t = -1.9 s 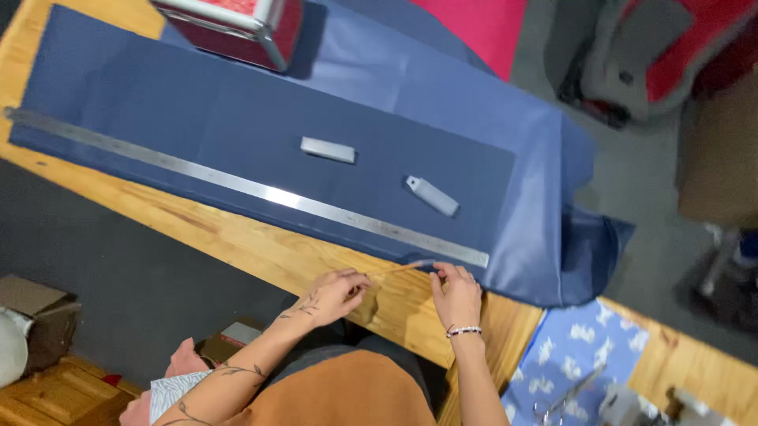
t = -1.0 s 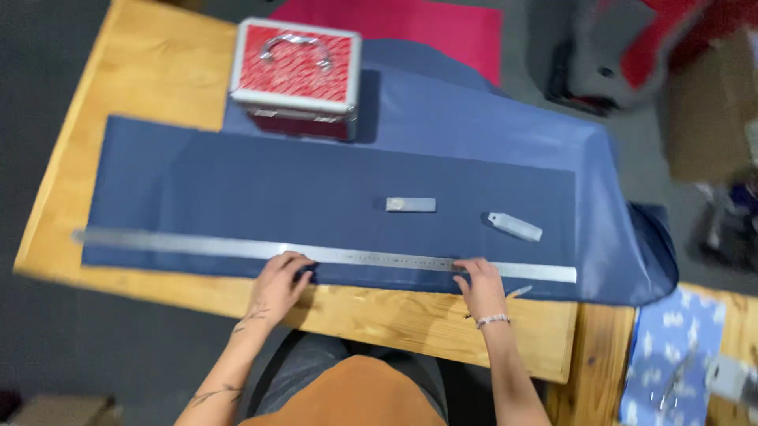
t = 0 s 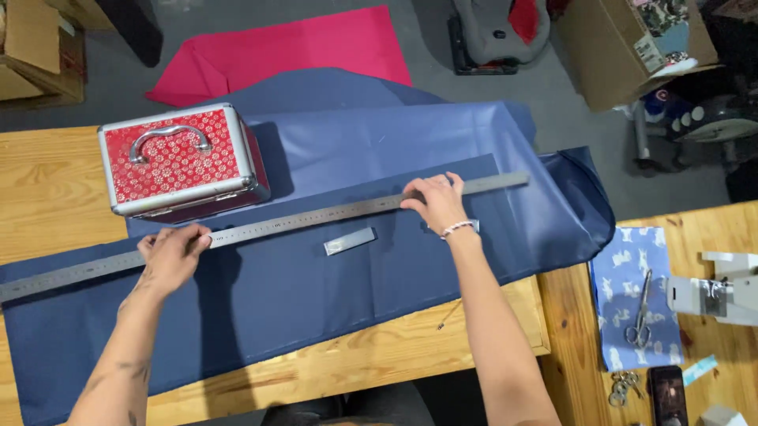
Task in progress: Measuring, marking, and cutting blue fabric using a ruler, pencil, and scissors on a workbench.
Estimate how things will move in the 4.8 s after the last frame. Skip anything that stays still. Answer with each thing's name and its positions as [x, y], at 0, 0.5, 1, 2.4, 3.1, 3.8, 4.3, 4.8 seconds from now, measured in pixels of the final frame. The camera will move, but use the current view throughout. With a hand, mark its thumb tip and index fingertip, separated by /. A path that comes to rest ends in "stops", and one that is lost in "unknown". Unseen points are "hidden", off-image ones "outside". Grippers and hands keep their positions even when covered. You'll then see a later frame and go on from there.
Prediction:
long steel ruler: [278, 225] [284, 208] [331, 186] [343, 189] [303, 206] [265, 225] [264, 226] [264, 231]
left hand: [207, 238]/[210, 241] [222, 243]/[194, 226] [256, 238]/[232, 221] [258, 238]/[238, 221] [197, 250]/[174, 241] [173, 254]/[135, 257] [171, 257]/[126, 263] [164, 262]/[128, 272]
right hand: [402, 203]/[407, 197] [471, 188]/[472, 174] [467, 188]/[479, 166] [461, 194]/[483, 176] [464, 197]/[486, 175] [475, 195]/[492, 184] [477, 195]/[496, 185] [481, 198]/[500, 192]

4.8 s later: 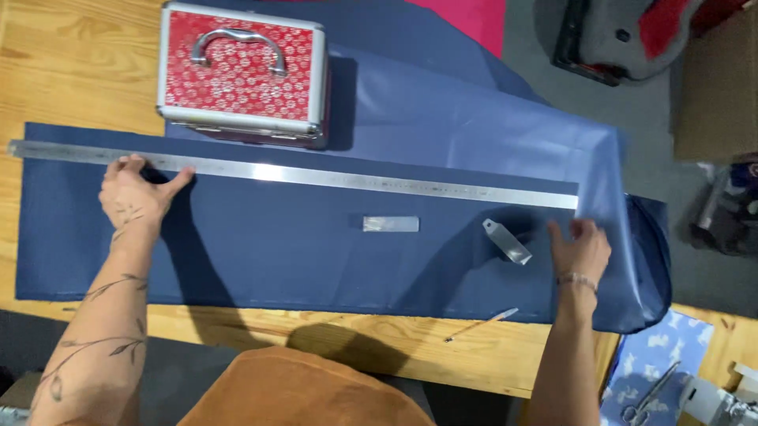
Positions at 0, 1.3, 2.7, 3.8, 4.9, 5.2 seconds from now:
long steel ruler: [302, 176] [254, 163] [106, 147] [65, 136] stops
orange pen with clear cap: [482, 324] hidden [30, 72] [23, 88] stops
left hand: [190, 172]/[151, 170] [150, 185]/[114, 147] [82, 172]/[79, 157] [79, 175]/[42, 142] stops
right hand: [544, 226]/[565, 227] [482, 257]/[491, 266] [33, 93]/[39, 93] [36, 120]/[38, 116] stops

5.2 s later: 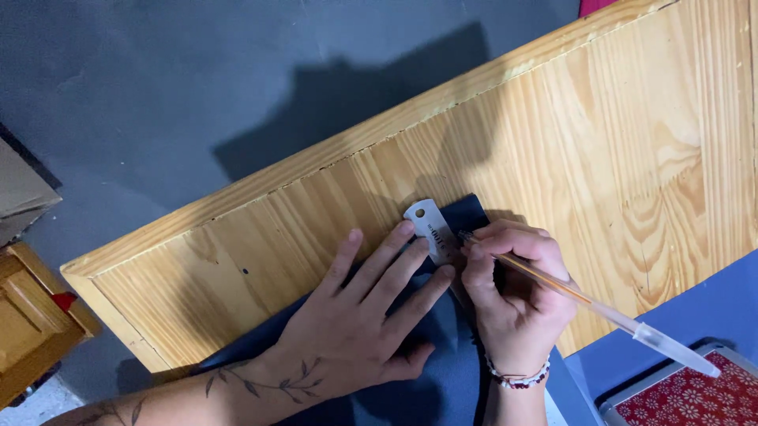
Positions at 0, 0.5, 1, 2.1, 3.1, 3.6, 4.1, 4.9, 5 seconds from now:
long steel ruler: [553, 412] [556, 413] [555, 414] [559, 418] [558, 419] [560, 422] outside stops
orange pen with clear cap: [590, 303] [586, 298] [587, 299] [585, 303] [588, 300] [598, 309] outside outside outside
left hand: [432, 345]/[450, 271] [437, 342]/[439, 252] [432, 344]/[436, 252] [432, 341]/[438, 252] [431, 341]/[442, 251] [436, 340]/[445, 253] [421, 337]/[440, 282] [418, 404]/[436, 352] [399, 400]/[416, 348]
right hand: [480, 245]/[486, 247] [480, 243]/[487, 243] [478, 244]/[487, 244] [479, 243]/[487, 243] [479, 242]/[488, 242] [485, 241]/[488, 245] outside outside outside

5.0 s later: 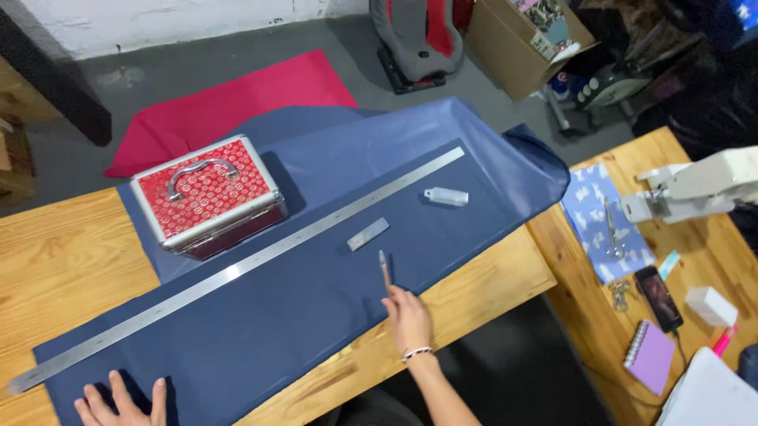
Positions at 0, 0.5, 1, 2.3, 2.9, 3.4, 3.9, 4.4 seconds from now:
orange pen with clear cap: [387, 279] [402, 296] [358, 323] [349, 302] stops
red patterned case with metal trim: [208, 196] [208, 196] [208, 196] [220, 195] [182, 191] [174, 194] stops
clear rectangular pin box: [368, 233] [368, 233] [368, 233] [368, 233] [368, 233] [368, 233] [375, 238] [365, 250]
left hand: [159, 380]/[111, 376] [80, 425]/outside outside [293, 318]/[245, 304] [293, 319]/[246, 305] [320, 302]/[283, 278] [370, 248]/[375, 232] [360, 257]/[365, 246]
right hand: [385, 300]/[387, 291] [401, 312]/[403, 310] [376, 332]/[374, 324] [250, 182]/[270, 175] [221, 172]/[236, 168] [390, 202]/[383, 197] [388, 235]/[382, 230] [369, 249]/[368, 242]

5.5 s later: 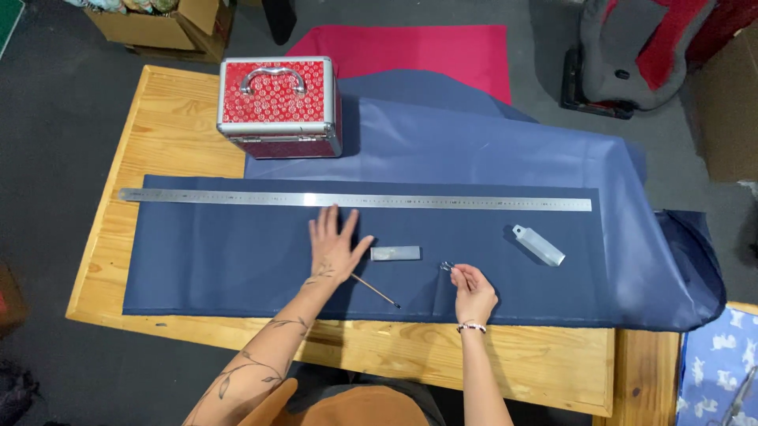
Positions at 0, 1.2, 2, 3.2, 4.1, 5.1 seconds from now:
long steel ruler: [355, 201] [356, 169] [374, 169] stops
left hand: [370, 238]/[356, 215] [373, 212]/[364, 187] [434, 319]/[440, 312] [588, 277]/[596, 216] [584, 242]/[590, 217] [593, 212]/[606, 197]
right hand: [455, 273]/[455, 268] [468, 286]/[470, 284] [535, 327]/[535, 326] [600, 332]/[597, 336] [607, 233]/[611, 234] [598, 222]/[597, 219]

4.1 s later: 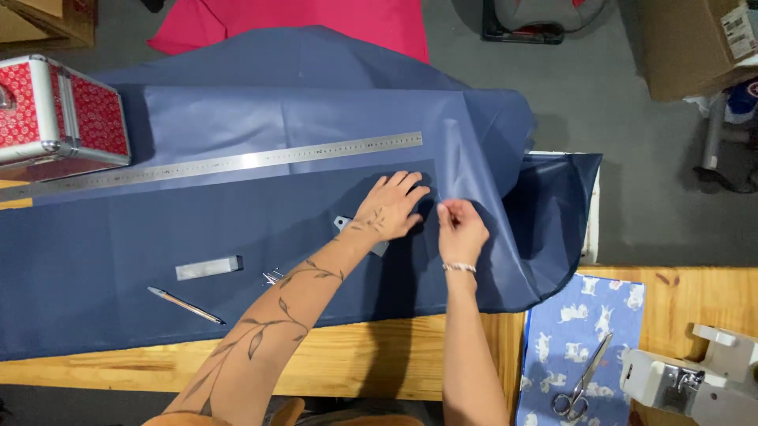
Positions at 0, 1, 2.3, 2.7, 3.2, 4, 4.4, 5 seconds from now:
left hand: [419, 221]/[425, 191] [419, 187]/[433, 168] [420, 191]/[427, 178] [419, 201]/[426, 181] [367, 221]/[372, 204] [399, 208]/[398, 189] [404, 208]/[390, 172] [408, 211]/[390, 169]
right hand: [441, 208]/[445, 208] [437, 194]/[437, 191] [433, 183]/[450, 188] [399, 238]/[401, 235] [310, 286]/[311, 278] [444, 165]/[441, 168] [407, 159]/[402, 159] [404, 165]/[401, 163]

